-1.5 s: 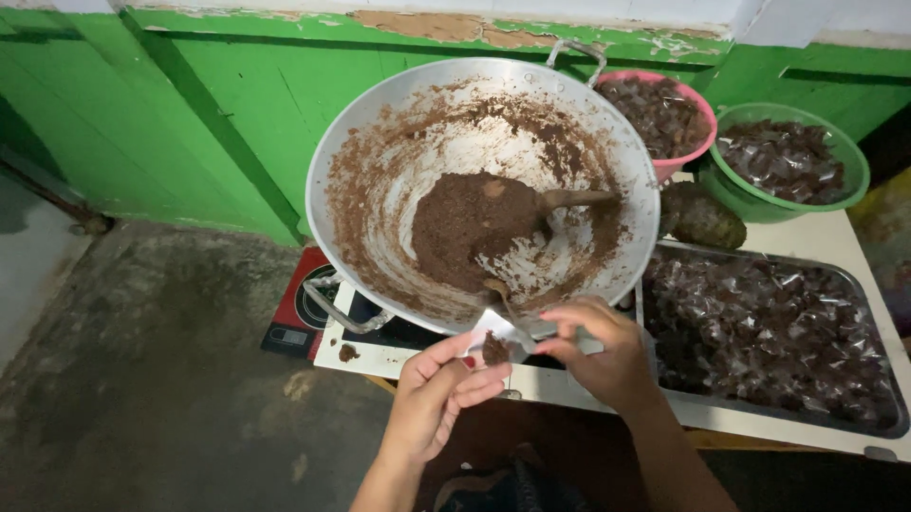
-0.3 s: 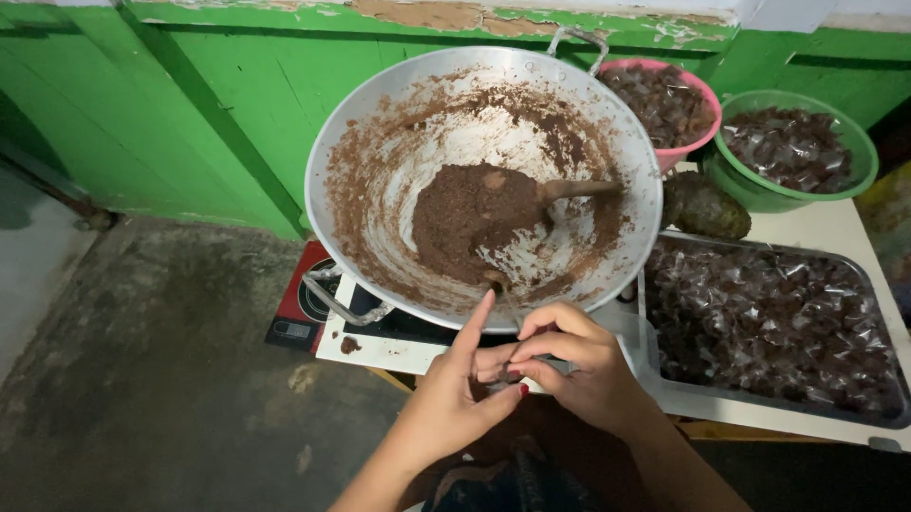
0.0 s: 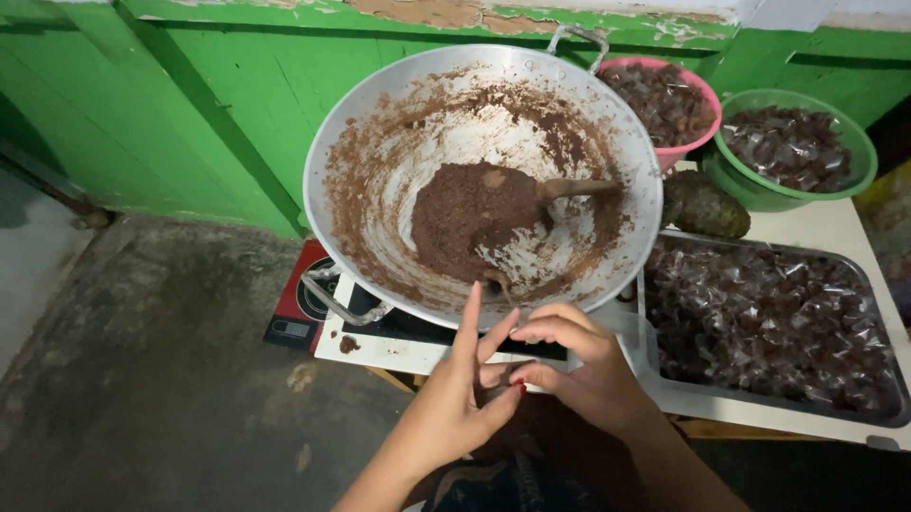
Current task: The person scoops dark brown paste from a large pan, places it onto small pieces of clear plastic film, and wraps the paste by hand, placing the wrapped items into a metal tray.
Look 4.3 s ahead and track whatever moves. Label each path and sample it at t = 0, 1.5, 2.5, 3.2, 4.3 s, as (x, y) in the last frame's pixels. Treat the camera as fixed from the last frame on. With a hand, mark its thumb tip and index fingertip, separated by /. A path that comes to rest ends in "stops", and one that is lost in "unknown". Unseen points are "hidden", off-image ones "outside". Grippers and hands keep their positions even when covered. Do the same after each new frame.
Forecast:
clear plastic film with brown paste: (507, 377) (513, 381) (451, 375) (455, 368) (457, 378)
left hand: (520, 386)/(476, 284) (511, 383)/(515, 366) (438, 382)/(439, 371) (449, 381)/(445, 369) (451, 383)/(452, 365)
right hand: (515, 373)/(519, 338) (522, 368)/(521, 369) (523, 382)/(524, 396) (465, 380)/(460, 366) (462, 383)/(458, 363)

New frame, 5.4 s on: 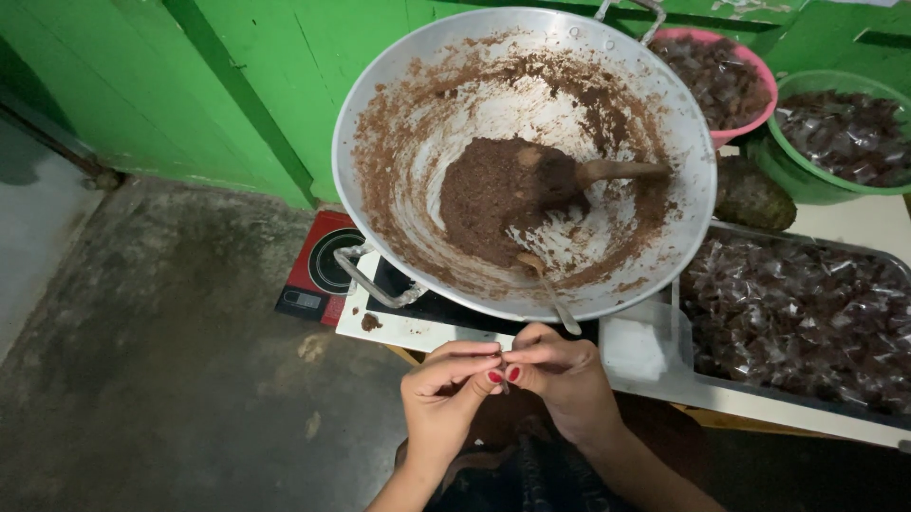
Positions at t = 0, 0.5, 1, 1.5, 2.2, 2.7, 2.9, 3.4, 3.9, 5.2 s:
clear plastic film with brown paste: (503, 368) (507, 364) (506, 368) (509, 370) (522, 376) (531, 376) (531, 375) (533, 377) stops
left hand: (497, 372)/(498, 361) (502, 371)/(501, 361) (499, 376)/(478, 344) (499, 369)/(481, 326) (511, 389)/(512, 364) (528, 384)/(523, 371) (528, 384)/(523, 371) (530, 384)/(526, 374) (528, 384)/(518, 357) (499, 364)/(486, 333)
right hand: (508, 374)/(507, 359) (510, 372)/(512, 354) (517, 368)/(517, 359) (528, 373)/(533, 333) (533, 371)/(530, 367) (531, 382)/(532, 373) (529, 382)/(533, 370) (536, 386)/(536, 379) (531, 387)/(536, 379) (546, 379)/(540, 375)

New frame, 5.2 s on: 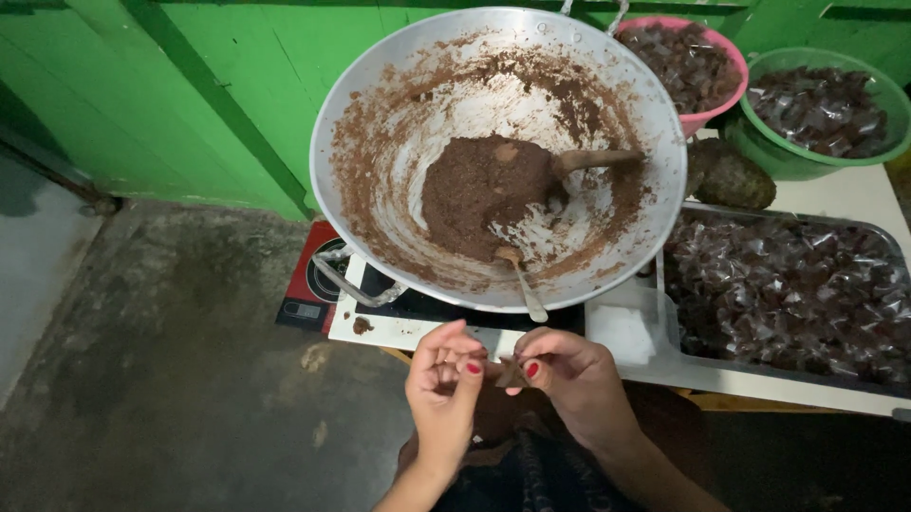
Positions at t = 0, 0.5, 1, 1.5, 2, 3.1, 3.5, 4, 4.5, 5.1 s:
clear plastic film with brown paste: (511, 374) (541, 365) (566, 370) (561, 374) (568, 367) hidden hidden hidden hidden hidden
left hand: (478, 357)/(465, 328) (532, 373)/(496, 330) (560, 377)/(528, 335) (552, 372)/(528, 314) (559, 376)/(522, 323) (547, 387)/(555, 406) (583, 398)/(588, 413) (603, 409)/(605, 413) (589, 409)/(594, 413) (584, 401)/(588, 404)
right hand: (525, 368)/(519, 365) (549, 371)/(541, 360) (575, 379)/(566, 368) (582, 372)/(567, 343) (582, 367)/(582, 366) (720, 345)/(727, 339) (726, 320)/(730, 319) (721, 337)/(733, 340) (570, 335)/(581, 336) (580, 343)/(575, 336)

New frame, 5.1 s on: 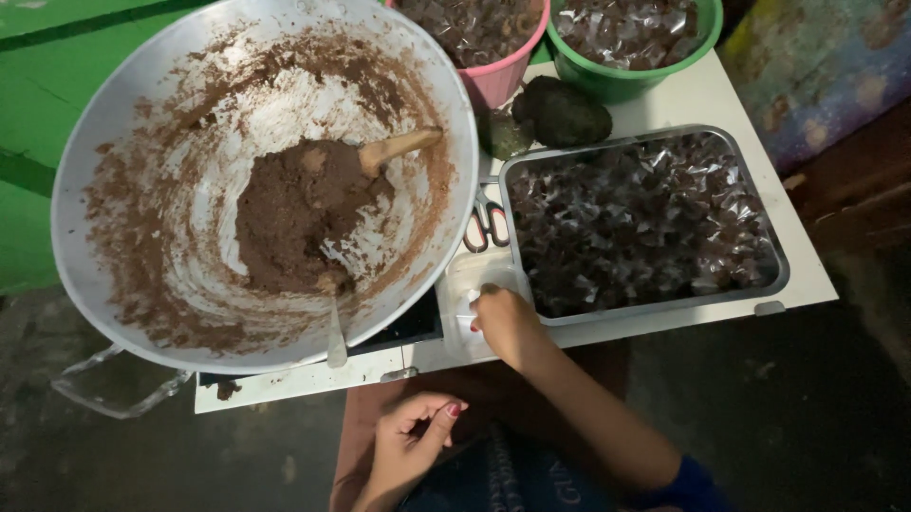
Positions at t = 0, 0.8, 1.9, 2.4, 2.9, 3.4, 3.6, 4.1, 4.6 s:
small metal spoon: (333, 319) (333, 319) (333, 319) (333, 319) (310, 284) (313, 240) (303, 244) (334, 238) (350, 227)
clear plastic film with brown paste: hidden (482, 304) (447, 347) (386, 369) (360, 374) (348, 378) stops
left hand: (454, 408)/(462, 407) (456, 346)/(442, 310) (445, 352)/(444, 331) (373, 367)/(390, 362) (340, 372)/(359, 372) (321, 372)/(344, 380) (321, 372)/(344, 378) (333, 378)/(341, 367) (318, 381)/(340, 367)
right hand: (478, 323)/(474, 317) (493, 299)/(486, 301) (455, 331)/(471, 351) (368, 375)/(368, 331) (315, 310)/(313, 294) (316, 255)/(335, 262) (297, 255)/(320, 267) (354, 243)/(345, 248) (375, 240)/(351, 240)

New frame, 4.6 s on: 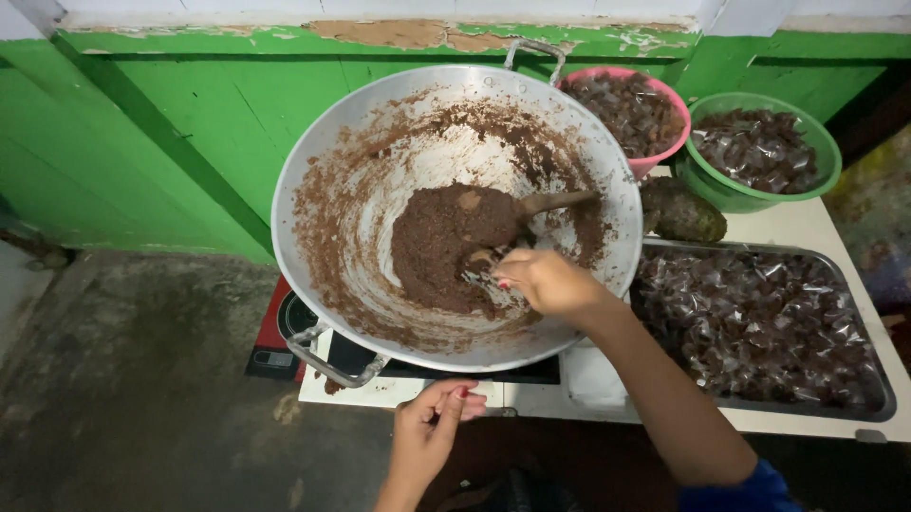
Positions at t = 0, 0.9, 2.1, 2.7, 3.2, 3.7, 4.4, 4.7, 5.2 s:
small metal spoon: (492, 263) (564, 298) (481, 357) (483, 359) (515, 313) (501, 292) (548, 298) (513, 337) (502, 338)
clear plastic film with brown paste: (483, 397) (428, 358) (424, 340) (424, 341) (418, 343) (417, 343) (429, 340) (432, 331) (434, 330)
left hand: (460, 393)/(474, 386) (412, 366)/(403, 325) (419, 354)/(416, 322) (413, 356)/(414, 330) (407, 366)/(404, 330) (408, 366)/(405, 332) (421, 364)/(418, 329) (425, 359)/(423, 326) (425, 359)/(424, 325)
right hand: (515, 280)/(492, 275) (652, 329)/(632, 328) (552, 424)/(529, 405) (545, 432)/(530, 410) (566, 340)/(535, 338) (522, 305)/(508, 307) (617, 311)/(600, 309) (597, 369)/(558, 364) (581, 380)/(546, 364)

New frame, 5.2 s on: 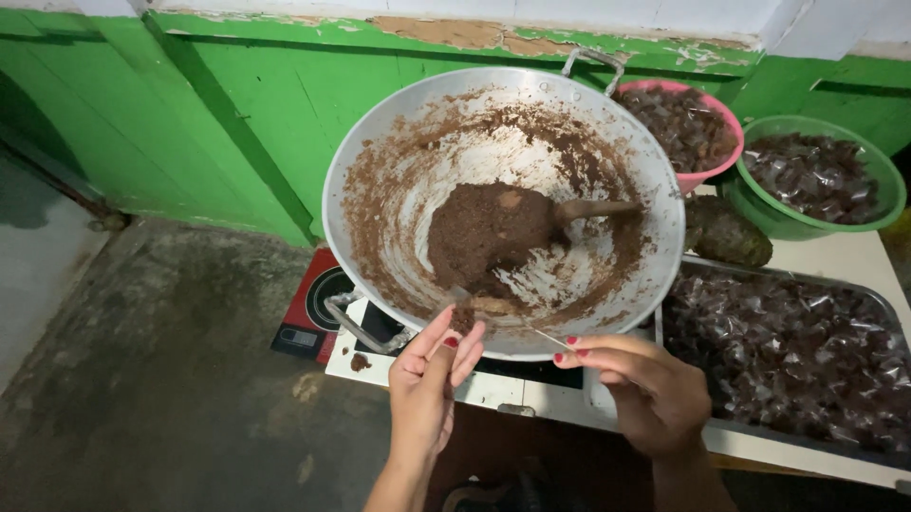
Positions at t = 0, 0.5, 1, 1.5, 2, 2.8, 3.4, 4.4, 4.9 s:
clear plastic film with brown paste: (461, 317) (467, 322) (468, 322) (471, 326) (474, 330) (475, 329) (473, 330) (474, 339) (488, 351)
left hand: (450, 343)/(451, 312) (453, 344)/(455, 313) (456, 345)/(458, 317) (458, 348)/(458, 315) (461, 349)/(464, 319) (463, 350)/(465, 318) (461, 353)/(463, 317) (478, 369)/(463, 320) (495, 382)/(480, 329)
right hand: (607, 373)/(572, 356) (569, 394)/(552, 375) (576, 401)/(558, 378) (584, 387)/(562, 372) (596, 394)/(580, 376) (611, 388)/(592, 370) (599, 401)/(581, 383) (525, 355)/(522, 340) (545, 381)/(534, 340)

